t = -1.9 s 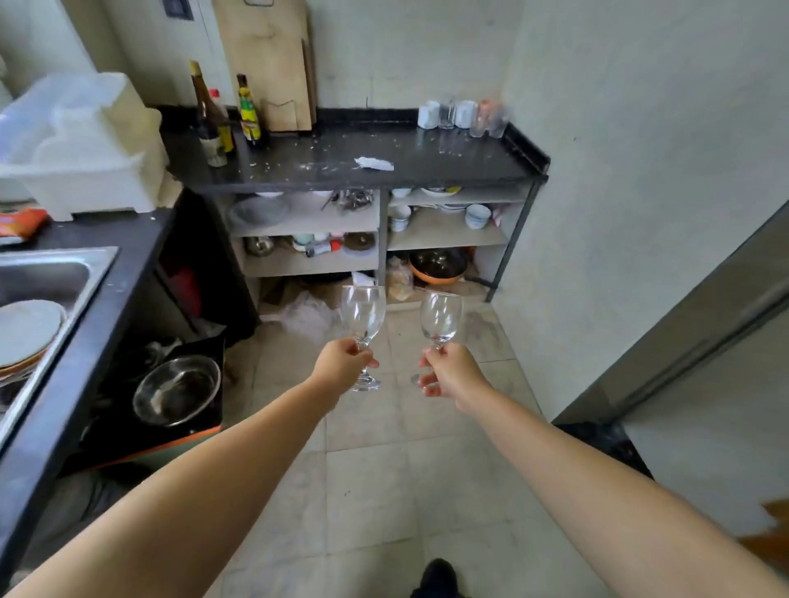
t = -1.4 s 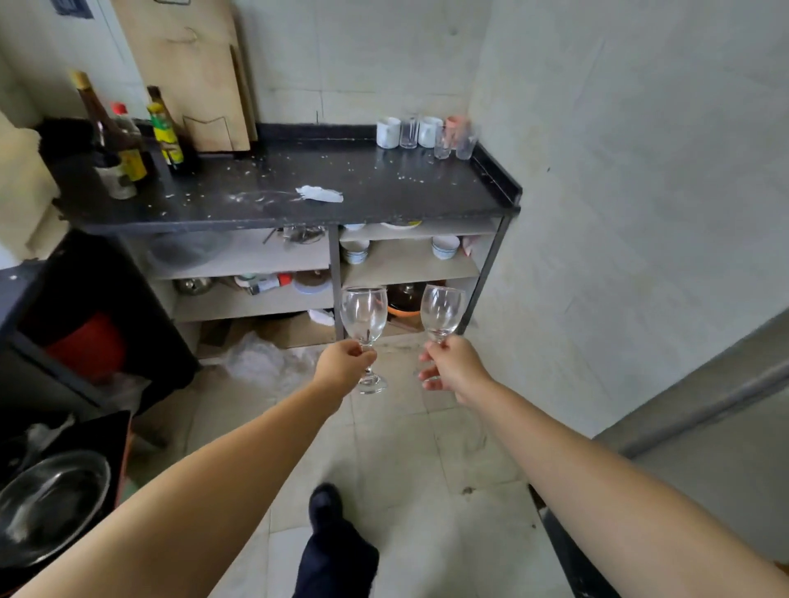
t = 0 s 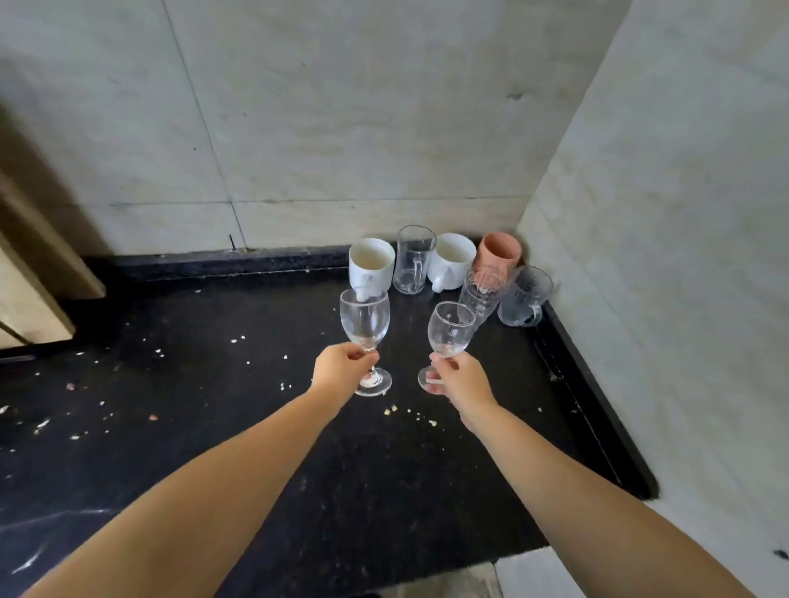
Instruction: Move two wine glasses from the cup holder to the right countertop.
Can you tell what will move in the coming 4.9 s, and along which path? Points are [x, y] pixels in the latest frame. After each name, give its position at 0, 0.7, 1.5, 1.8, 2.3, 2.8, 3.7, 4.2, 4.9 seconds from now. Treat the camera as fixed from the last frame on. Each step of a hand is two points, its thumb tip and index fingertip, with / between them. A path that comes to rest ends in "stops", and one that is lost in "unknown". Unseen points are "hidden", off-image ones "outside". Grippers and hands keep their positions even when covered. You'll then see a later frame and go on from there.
clear wine glass: [366, 330] [385, 301] stops
small clear wine glass: [449, 339] [430, 302] stops
left hand: [376, 355]/[374, 365] [386, 314]/[383, 319] [379, 327]/[363, 306] [348, 360]/[338, 343] [240, 561]/[213, 549] outside unknown
right hand: [435, 355]/[431, 353] [419, 313]/[417, 312] [432, 333]/[441, 323] [387, 357]/[387, 355] [278, 517]/[276, 509] outside unknown

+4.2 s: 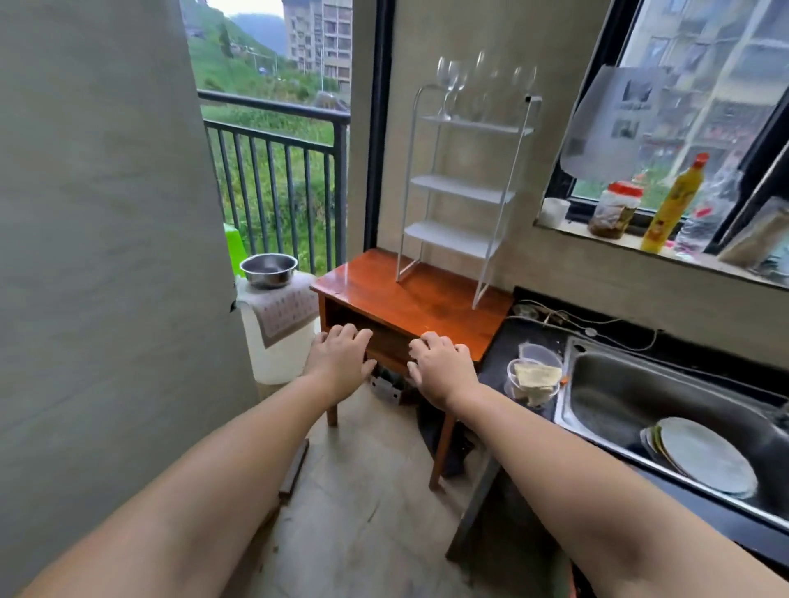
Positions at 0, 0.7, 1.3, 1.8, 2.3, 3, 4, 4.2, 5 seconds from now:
small clear wine glass: [454, 86] [454, 86] [449, 84] [451, 86] [454, 69] [477, 238] outside hidden hidden
small clear wine glass: [521, 91] [521, 91] [519, 87] [524, 92] [506, 63] [536, 255] hidden hidden hidden
left hand: [376, 357]/[369, 330] [405, 187]/[404, 175] [448, 108]/[443, 109] [445, 104]/[450, 110] [450, 88]/[457, 96] [471, 255]/[467, 264] outside unknown
right hand: [409, 362]/[414, 348] [431, 190]/[440, 185] [507, 98]/[520, 97] [513, 116]/[512, 110] [496, 84]/[492, 88] [529, 271]/[529, 284] unknown

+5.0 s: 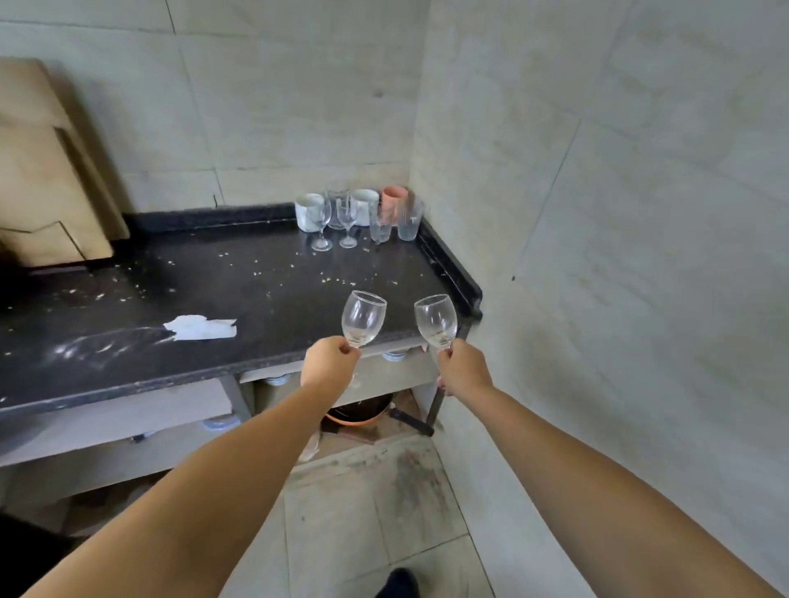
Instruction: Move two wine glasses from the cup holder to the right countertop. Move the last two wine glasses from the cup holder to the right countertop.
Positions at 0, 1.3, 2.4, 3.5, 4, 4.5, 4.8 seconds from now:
small clear wine glass: [361, 328] [389, 232] [393, 230] hidden hidden hidden hidden
small clear wine glass: [438, 329] [418, 228] [421, 226] hidden hidden hidden hidden
left hand: [353, 353]/[348, 366] [393, 246]/[392, 245] [360, 259]/[351, 250] outside unknown
right hand: [443, 349]/[439, 359] [414, 249]/[413, 249] [382, 264]/[377, 255] outside unknown

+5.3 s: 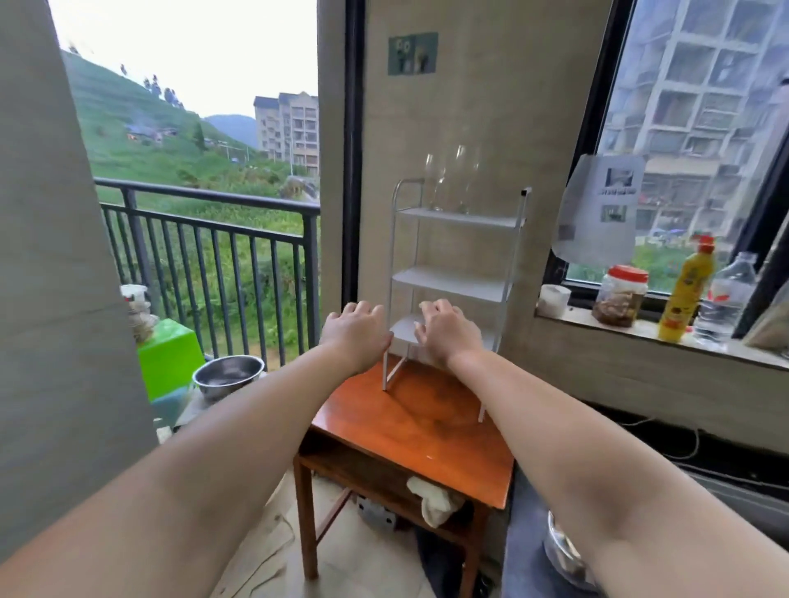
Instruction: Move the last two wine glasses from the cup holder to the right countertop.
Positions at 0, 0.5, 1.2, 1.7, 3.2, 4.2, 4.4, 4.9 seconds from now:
small clear wine glass: [434, 178] [434, 178] [438, 179] [445, 179] [471, 495] hidden hidden hidden
large clear wine glass: [467, 173] [467, 173] [467, 173] [472, 172] [555, 550] hidden hidden hidden
left hand: [389, 329]/[376, 312] [420, 211]/[414, 207] [432, 197]/[432, 200] [436, 196]/[439, 202] [458, 520]/[444, 531] unknown
right hand: [418, 320]/[424, 310] [441, 201]/[449, 195] [458, 193]/[459, 191] [465, 194]/[464, 193] [548, 581]/[532, 593] unknown

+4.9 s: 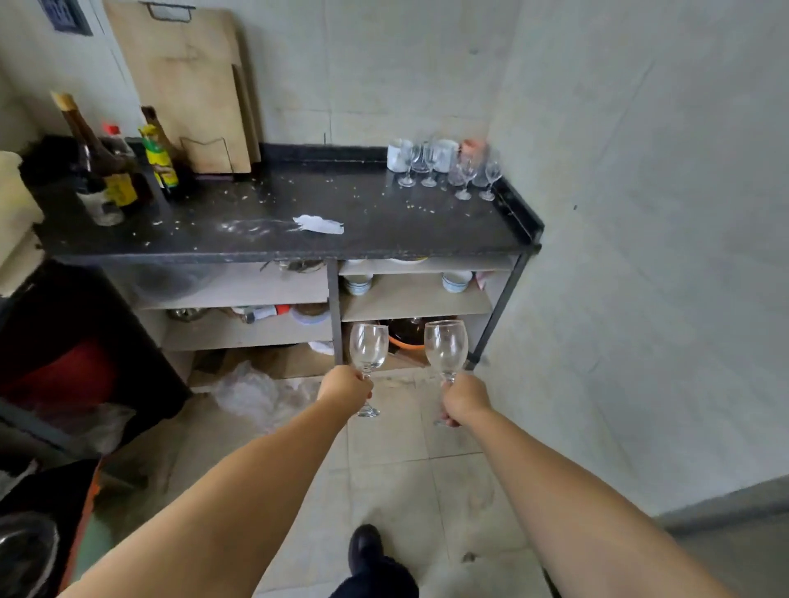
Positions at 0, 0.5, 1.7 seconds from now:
small clear wine glass: [369, 358] [397, 242] [410, 176]
large clear wine glass: [446, 359] [455, 247] [443, 175]
left hand: [362, 385]/[370, 394] [396, 260]/[395, 267] [413, 183]/[413, 187]
right hand: [450, 387]/[446, 394] [453, 264]/[449, 274] [435, 184]/[433, 187]

